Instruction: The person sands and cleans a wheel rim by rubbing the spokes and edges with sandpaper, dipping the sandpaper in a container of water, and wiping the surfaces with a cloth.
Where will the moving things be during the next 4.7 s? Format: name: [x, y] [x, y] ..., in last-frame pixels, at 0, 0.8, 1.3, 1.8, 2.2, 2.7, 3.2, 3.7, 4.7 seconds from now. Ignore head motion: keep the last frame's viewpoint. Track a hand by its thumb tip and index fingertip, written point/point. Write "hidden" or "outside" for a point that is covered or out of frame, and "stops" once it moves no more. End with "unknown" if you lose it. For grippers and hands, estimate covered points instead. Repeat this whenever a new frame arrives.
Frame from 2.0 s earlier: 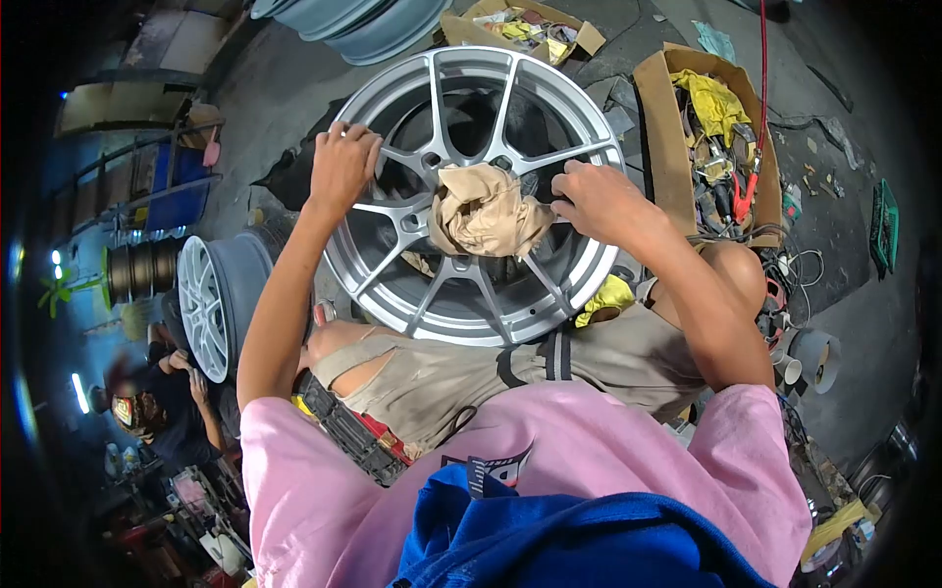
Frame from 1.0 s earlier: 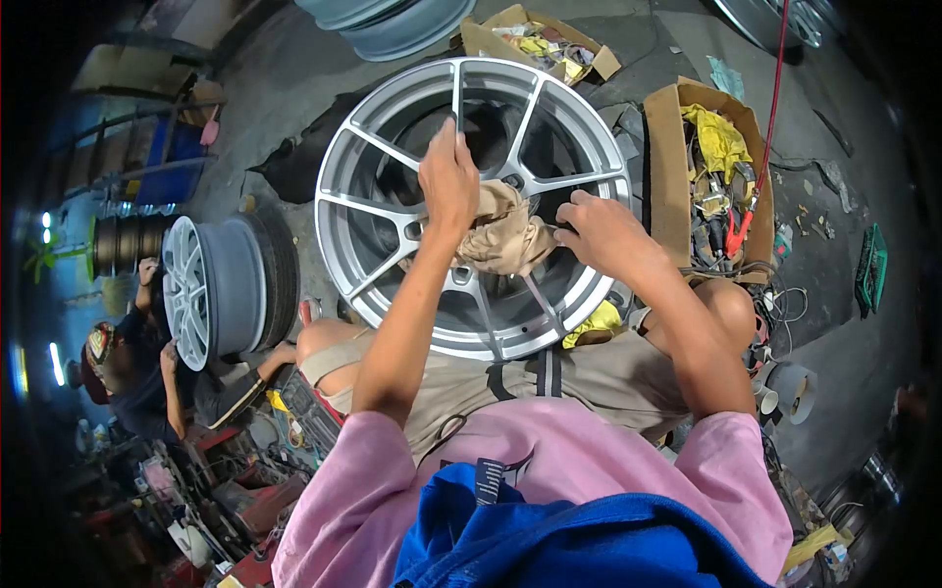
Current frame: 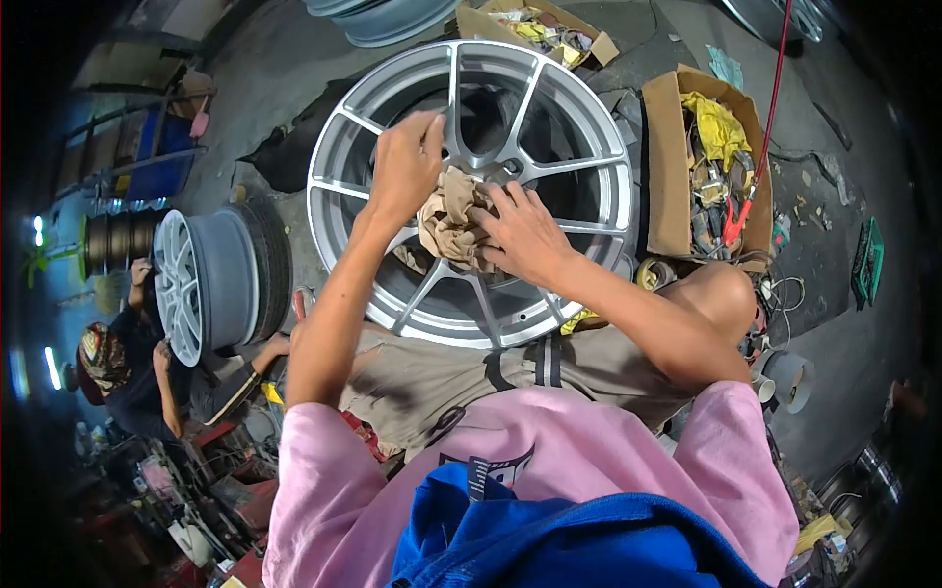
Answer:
crumpled beige cloth: [456, 220] [478, 237] [471, 225] [470, 226] [477, 235] [455, 230] [464, 232] [450, 226] [450, 226]
small grey sandpaper piece: [439, 118] [487, 165] [467, 134] [463, 65] [487, 165] [517, 106] [514, 116] [520, 224] [581, 160]
left hand: [443, 122]/[446, 121] [475, 184]/[481, 153] [454, 143]/[461, 126] [445, 74]/[459, 66] [488, 181]/[487, 169] [524, 122]/[523, 110] [518, 120]/[516, 122] [503, 208]/[513, 225] [389, 203]/[386, 195]
right hand: [490, 249]/[478, 212] [508, 271]/[501, 241] [510, 261]/[497, 233] [510, 250]/[498, 233] [511, 258]/[504, 234] [510, 258]/[500, 230] [505, 263]/[504, 207] [528, 216]/[518, 214] [571, 177]/[574, 160]

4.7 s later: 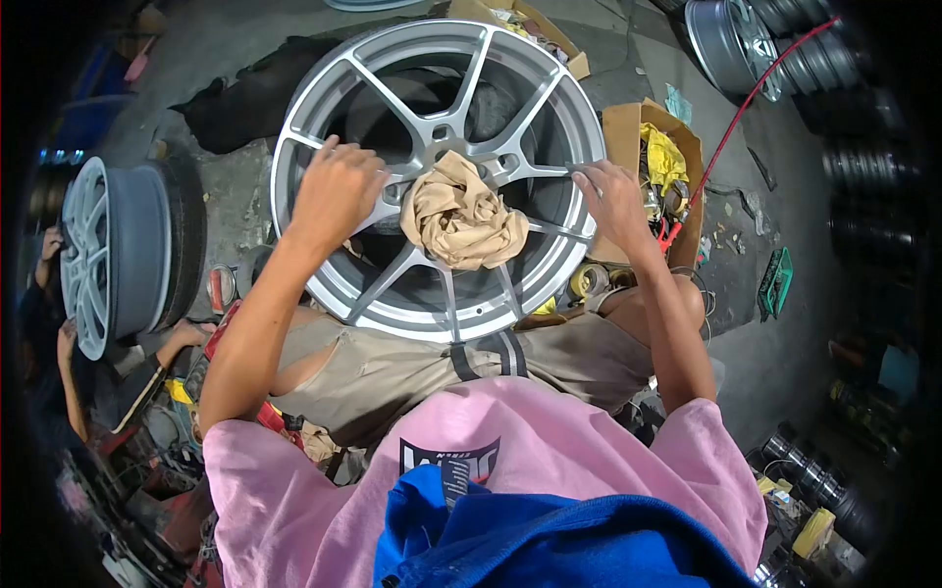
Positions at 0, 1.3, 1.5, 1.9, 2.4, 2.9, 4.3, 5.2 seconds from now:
crumpled beige cloth: [461, 213] [461, 213] [461, 213] [461, 213] [461, 213] [474, 183] [361, 286] [416, 186]
small grey sandpaper piece: [578, 171] [632, 218] [578, 281] [581, 269] [594, 108] hidden [468, 146] [469, 77]
left hand: [384, 173]/[378, 165] [413, 187]/[376, 167] [407, 185]/[380, 165] [409, 193]/[371, 187] [426, 249]/[406, 251] [472, 229]/[478, 180] [363, 309]/[371, 294] [412, 170]/[407, 148]
right hand: [567, 183]/[570, 169] [638, 215]/[635, 207] [585, 265]/[576, 264] [572, 261]/[566, 274] [577, 104]/[589, 108] [517, 143]/[505, 132] [463, 157]/[470, 154] [465, 82]/[469, 85]

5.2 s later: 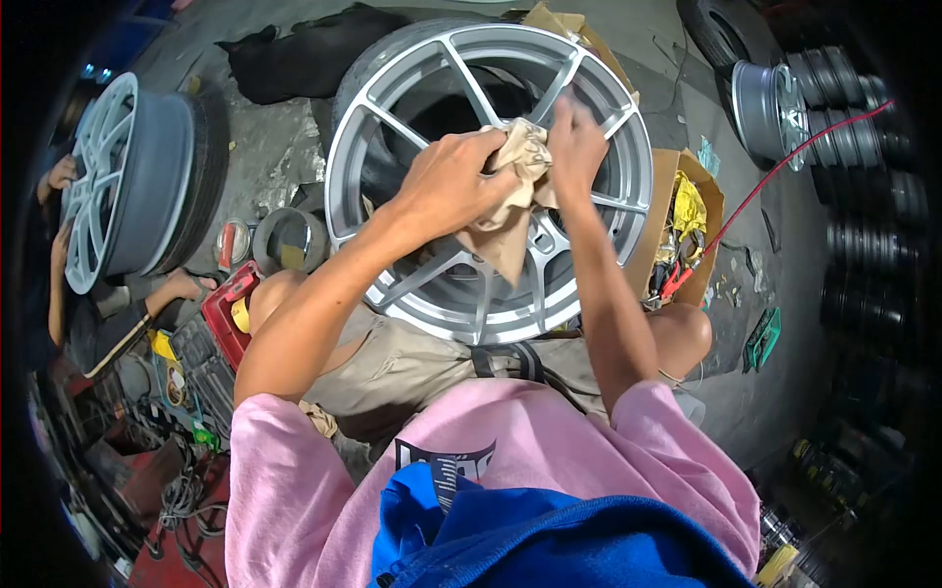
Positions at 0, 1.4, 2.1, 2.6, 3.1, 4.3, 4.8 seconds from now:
crumpled beige cloth: [508, 191] [513, 246] [518, 238] [517, 235] [515, 236] [506, 230] [506, 230]
small grey sandpaper piece: [565, 98] [569, 198] [628, 204] [604, 205] [590, 187] [606, 152] [587, 169]
left hand: [511, 174]/[504, 150] [560, 186]/[554, 192] [537, 224]/[536, 208] [534, 200]/[530, 183] [541, 195]/[536, 180] [498, 180]/[484, 143] [478, 202]/[467, 161]
right hand: [564, 102]/[561, 105] [565, 208]/[562, 183] [630, 221]/[625, 197] [600, 221]/[608, 198] [588, 193]/[585, 190] [600, 152]/[616, 143] [575, 181]/[587, 159]

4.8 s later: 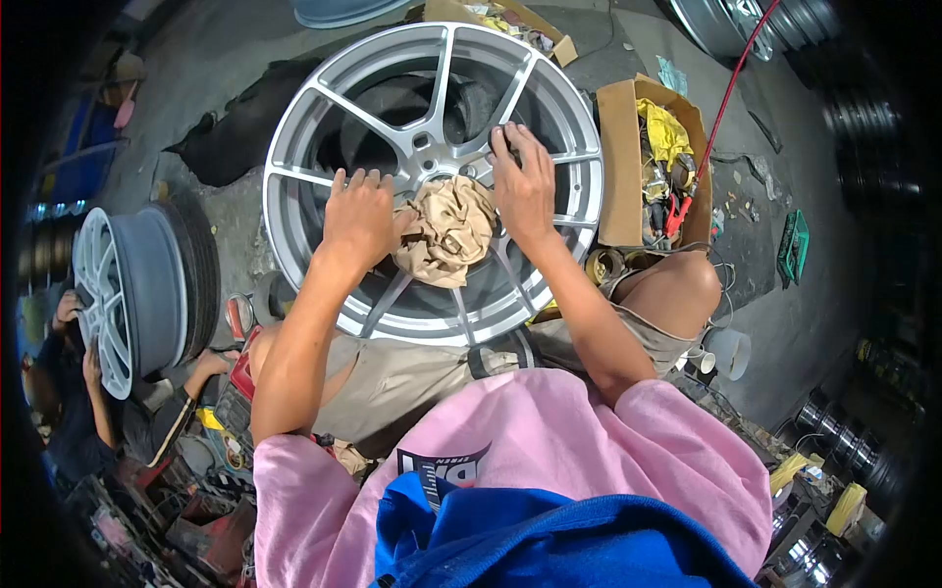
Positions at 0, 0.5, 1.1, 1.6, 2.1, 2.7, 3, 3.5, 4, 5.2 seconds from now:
crumpled beige cloth: [445, 231] [451, 228] [454, 230] [452, 229] [451, 225] [445, 207] [432, 210] stops
small grey sandpaper piece: [502, 138] [619, 119] [591, 112] [587, 117] [639, 187] [622, 191] [609, 189] [709, 152] hidden hidden
left hand: [406, 214]/[384, 180] [426, 223]/[400, 184] [447, 233]/[421, 199] [453, 249]/[420, 205] [443, 234]/[441, 201] [408, 225]/[380, 167] [226, 247]/[220, 237] [289, 316]/[280, 324] [280, 346]/[278, 356] [298, 369]/[310, 363]
right hand: [497, 155]/[496, 129] [613, 122]/[616, 107] [585, 128]/[579, 110] [586, 131]/[585, 124] [629, 186]/[637, 178] [607, 184]/[621, 177] [593, 186]/[608, 177] [695, 154]/[706, 144] [620, 259]/[631, 263] [616, 269]/[621, 271]

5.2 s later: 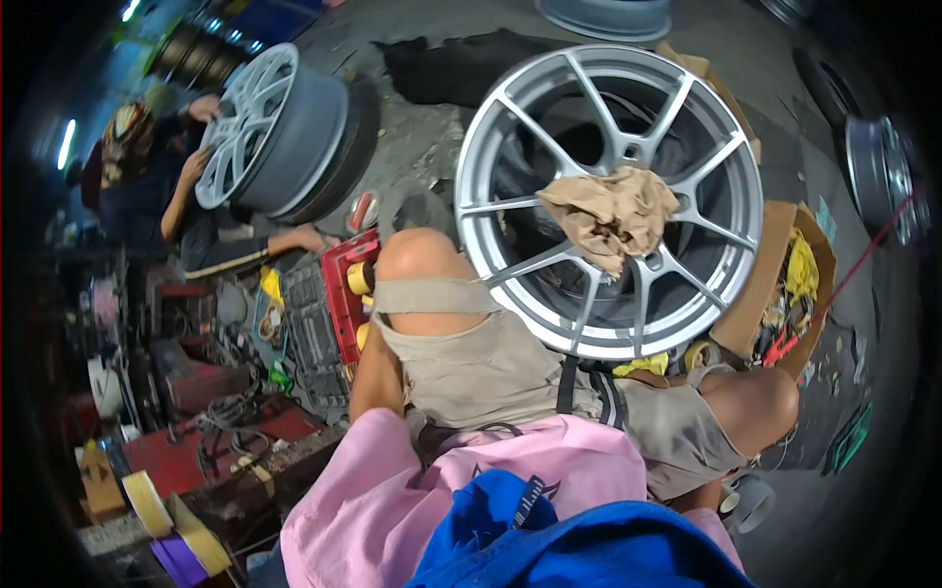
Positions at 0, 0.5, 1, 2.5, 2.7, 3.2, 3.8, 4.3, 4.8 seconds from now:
small grey sandpaper piece: hidden hidden hidden hidden hidden [720, 329] [738, 327] [774, 279] [737, 265]
translucent plastic water container: [418, 213] [350, 174] [620, 68] [781, 263] [770, 266] [760, 271] stops
left hand: [393, 284]/[406, 288] [293, 217]/[307, 220] [520, 79]/[532, 103] [767, 270]/[761, 279] [755, 273]/[749, 283] [743, 289]/[737, 293] [748, 349]/[743, 349] [631, 353]/[636, 348] [614, 361]/[622, 349]
right hand: [712, 364]/[713, 370] [723, 342]/[721, 342] [736, 328]/[746, 337] [730, 302]/[734, 300] [728, 304]/[730, 303] [718, 326]/[723, 326] [735, 320]/[742, 317] [769, 270]/[785, 268] [738, 273]/[744, 267]

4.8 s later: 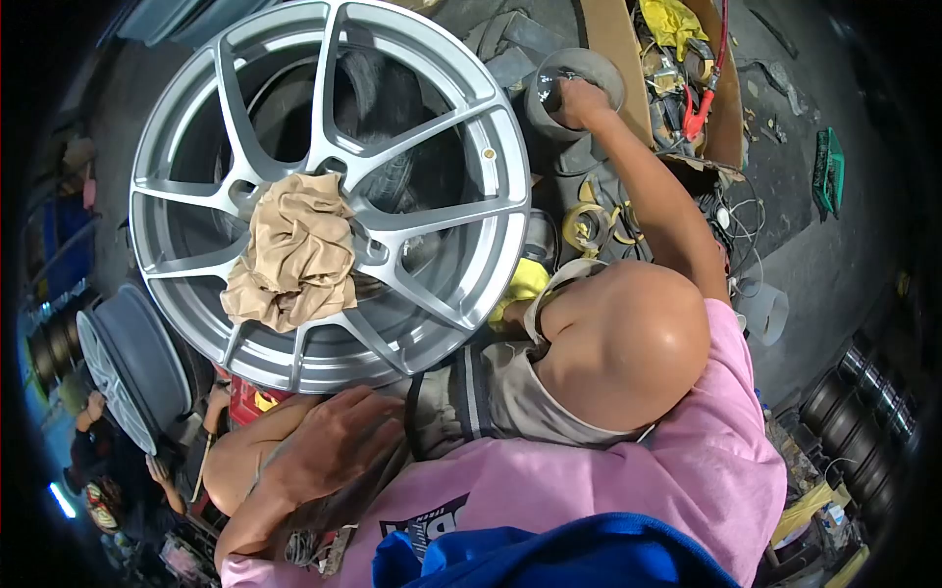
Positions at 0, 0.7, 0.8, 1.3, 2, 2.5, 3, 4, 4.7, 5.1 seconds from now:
crumpled beige cloth: [293, 251] [293, 251] [293, 251] [293, 251] [293, 251] [293, 251] [293, 251] [293, 251] [332, 259] [334, 20]
small grey sandpaper piece: [552, 97] [585, 111] [581, 121] [595, 177] [609, 153] [565, 92] [569, 88] [575, 106] [571, 122] [571, 113]
left hand: [389, 433]/[395, 406] [278, 385]/[278, 369] [281, 392]/[279, 376] [286, 386]/[282, 370] [277, 376]/[272, 359] [284, 392]/[278, 369] [278, 396]/[271, 370] [289, 437]/[277, 402] [325, 296]/[325, 254] [336, 41]/[312, 7]
right hand: [559, 106]/[563, 92] [579, 117]/[587, 117] [581, 131]/[594, 138] [587, 182]/[601, 187] [603, 154]/[605, 158] [568, 91]/[570, 78] [562, 93]/[569, 94] [577, 124]/[578, 101] [570, 132]/[573, 121] [571, 137]/[571, 124]

